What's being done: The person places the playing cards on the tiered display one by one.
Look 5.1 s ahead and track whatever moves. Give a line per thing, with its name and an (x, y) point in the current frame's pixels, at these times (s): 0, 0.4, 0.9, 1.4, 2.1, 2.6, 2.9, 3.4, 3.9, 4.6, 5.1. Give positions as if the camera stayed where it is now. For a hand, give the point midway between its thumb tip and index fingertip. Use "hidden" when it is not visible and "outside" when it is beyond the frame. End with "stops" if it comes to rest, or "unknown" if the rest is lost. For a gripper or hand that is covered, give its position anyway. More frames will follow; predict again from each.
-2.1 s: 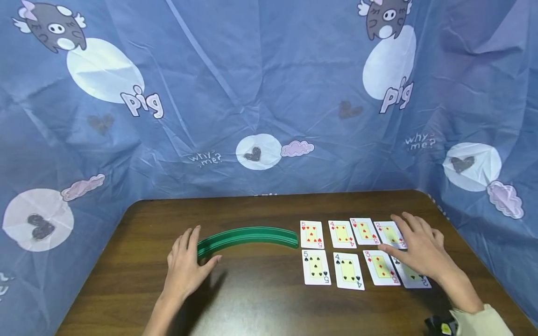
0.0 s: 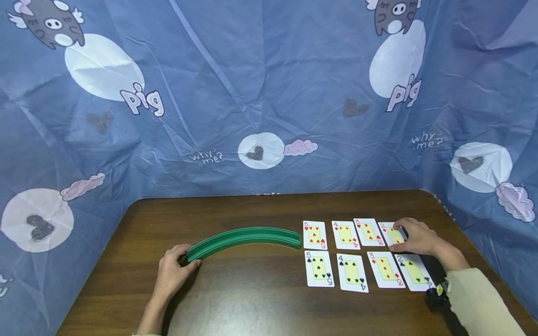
two of diamonds playing card: (393, 234) (393, 234) (393, 235) (394, 232) (401, 230) (407, 233) (408, 234) (401, 219) (359, 209) (292, 211) (251, 219)
right hand: (383, 234) (383, 236) (381, 236) (382, 229) (388, 227) (400, 225) (404, 223) (399, 209) (359, 200) (293, 201) (254, 208)

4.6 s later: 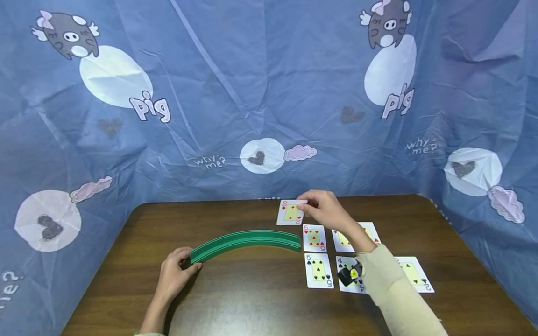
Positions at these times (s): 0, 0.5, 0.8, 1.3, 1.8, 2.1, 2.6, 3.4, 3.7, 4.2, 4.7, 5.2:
two of diamonds playing card: (292, 213) (252, 221) (230, 226) (209, 233) (203, 237) stops
right hand: (293, 203) (256, 210) (236, 214) (216, 218) (209, 222) (209, 222) (209, 225) (248, 219) (275, 216) (319, 217) (354, 224) (381, 241)

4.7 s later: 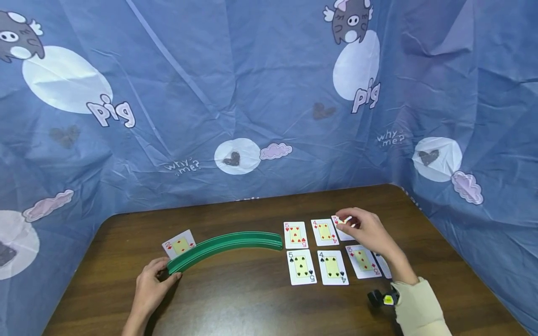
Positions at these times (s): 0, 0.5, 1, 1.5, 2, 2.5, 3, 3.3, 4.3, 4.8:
two of spades playing card: (384, 265) (384, 265) (384, 265) (384, 265) (389, 259) (390, 259) (389, 259) (389, 259) (391, 258) (395, 259)
right hand: (332, 219) (358, 232) (372, 244) (377, 260) (377, 262) (377, 263) (377, 263) (376, 263) (378, 253) (382, 256)

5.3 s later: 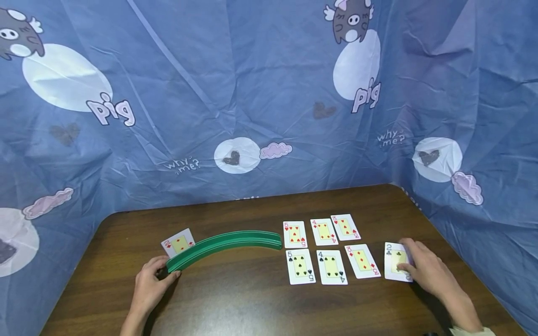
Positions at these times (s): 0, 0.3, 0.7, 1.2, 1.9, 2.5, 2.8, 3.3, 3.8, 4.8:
two of spades playing card: (398, 261) (402, 266) (404, 265) (381, 245) (345, 231) (303, 225) (282, 230) (260, 232) (236, 234) (190, 247)
right hand: (389, 251) (398, 257) (401, 257) (380, 237) (343, 223) (304, 217) (282, 221) (262, 222) (239, 224) (197, 232)

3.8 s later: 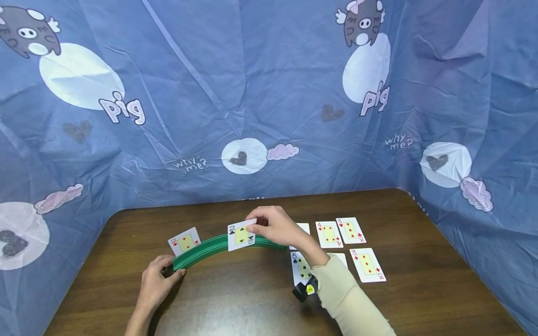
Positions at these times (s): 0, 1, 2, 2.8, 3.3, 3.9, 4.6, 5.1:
two of spades playing card: (242, 234) (196, 246) (187, 253) stops
right hand: (245, 224) (203, 231) (193, 239) (194, 238) (196, 241) (210, 228) (240, 218) (271, 215)

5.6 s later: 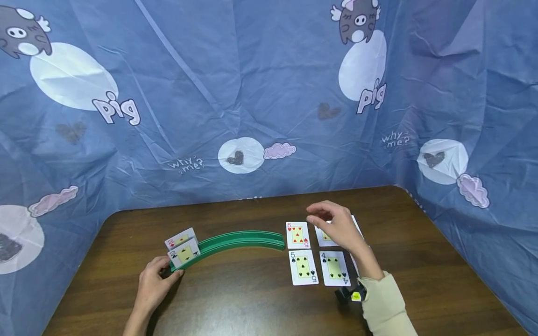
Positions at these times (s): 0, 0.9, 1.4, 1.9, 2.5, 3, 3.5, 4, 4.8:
right hand: (303, 212) (338, 217) (340, 224) (337, 229) (337, 229) (337, 230) (338, 222) (339, 222) (350, 216)

